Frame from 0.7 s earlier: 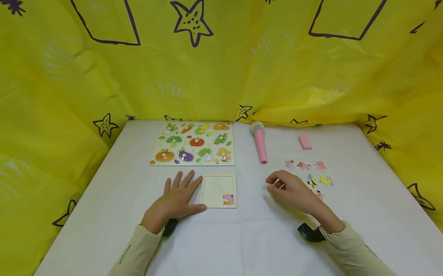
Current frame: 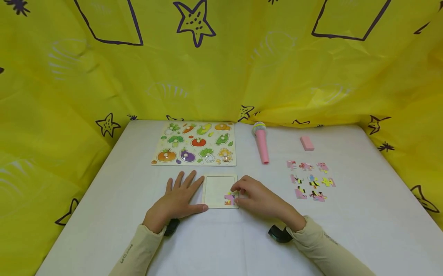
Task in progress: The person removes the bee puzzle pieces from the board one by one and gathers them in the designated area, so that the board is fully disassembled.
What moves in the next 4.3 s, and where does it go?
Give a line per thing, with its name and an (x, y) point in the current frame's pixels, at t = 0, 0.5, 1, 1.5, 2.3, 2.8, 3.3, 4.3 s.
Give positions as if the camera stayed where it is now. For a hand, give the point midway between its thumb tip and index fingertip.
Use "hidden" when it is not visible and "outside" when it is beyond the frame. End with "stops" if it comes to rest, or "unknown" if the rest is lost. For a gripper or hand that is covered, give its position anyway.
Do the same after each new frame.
pink and orange corner puzzle piece: (230, 199) (230, 199) (229, 200) (229, 199) (238, 193) (264, 182) (286, 184) hidden
right hand: (238, 197) (233, 200) (232, 203) (228, 200) (240, 190) (265, 180) (291, 180) unknown

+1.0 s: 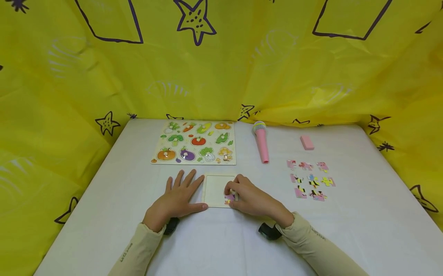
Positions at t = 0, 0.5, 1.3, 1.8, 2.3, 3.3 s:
pink and orange corner puzzle piece: (229, 199) (229, 198) (238, 192) (264, 182) (286, 183) hidden
right hand: (232, 202) (228, 199) (240, 189) (265, 179) (291, 180) unknown

